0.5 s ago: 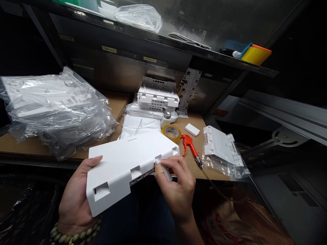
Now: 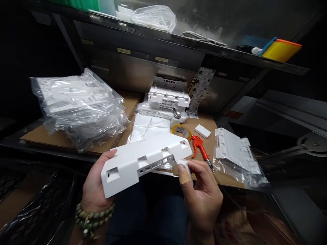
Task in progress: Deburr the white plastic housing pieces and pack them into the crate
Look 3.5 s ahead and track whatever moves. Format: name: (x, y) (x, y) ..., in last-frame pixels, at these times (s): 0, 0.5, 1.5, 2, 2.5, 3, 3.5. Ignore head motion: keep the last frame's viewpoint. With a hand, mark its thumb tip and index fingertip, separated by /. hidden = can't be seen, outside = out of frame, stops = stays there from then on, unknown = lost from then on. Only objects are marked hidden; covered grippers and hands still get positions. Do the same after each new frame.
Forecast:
white plastic housing piece: hidden hidden (149, 153) (155, 166) (159, 169) (161, 170) (152, 163)
small white sponge pad: (184, 166) (135, 187) (178, 164) (206, 161) (211, 166) (208, 168) (198, 158)
right hand: (180, 170)/(182, 166) (140, 185)/(135, 183) (176, 162)/(177, 159) (207, 157)/(202, 157) (216, 159)/(209, 160) (211, 160)/(205, 164) (200, 156)/(197, 154)

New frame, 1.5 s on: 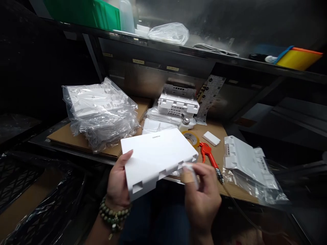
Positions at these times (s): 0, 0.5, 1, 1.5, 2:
white plastic housing piece: (158, 157) (165, 171) (169, 174) (171, 176) (162, 168)
small white sponge pad: (189, 171) (217, 170) (223, 176) (219, 177) (209, 166)
left hand: (131, 152)/(140, 146) (147, 166)/(142, 156) (160, 177)/(159, 177) (157, 182)/(158, 179) (140, 152)/(152, 147)
right hand: (187, 169)/(188, 166) (218, 165)/(212, 166) (228, 169)/(220, 169) (222, 169)/(215, 173) (211, 164)/(207, 162)

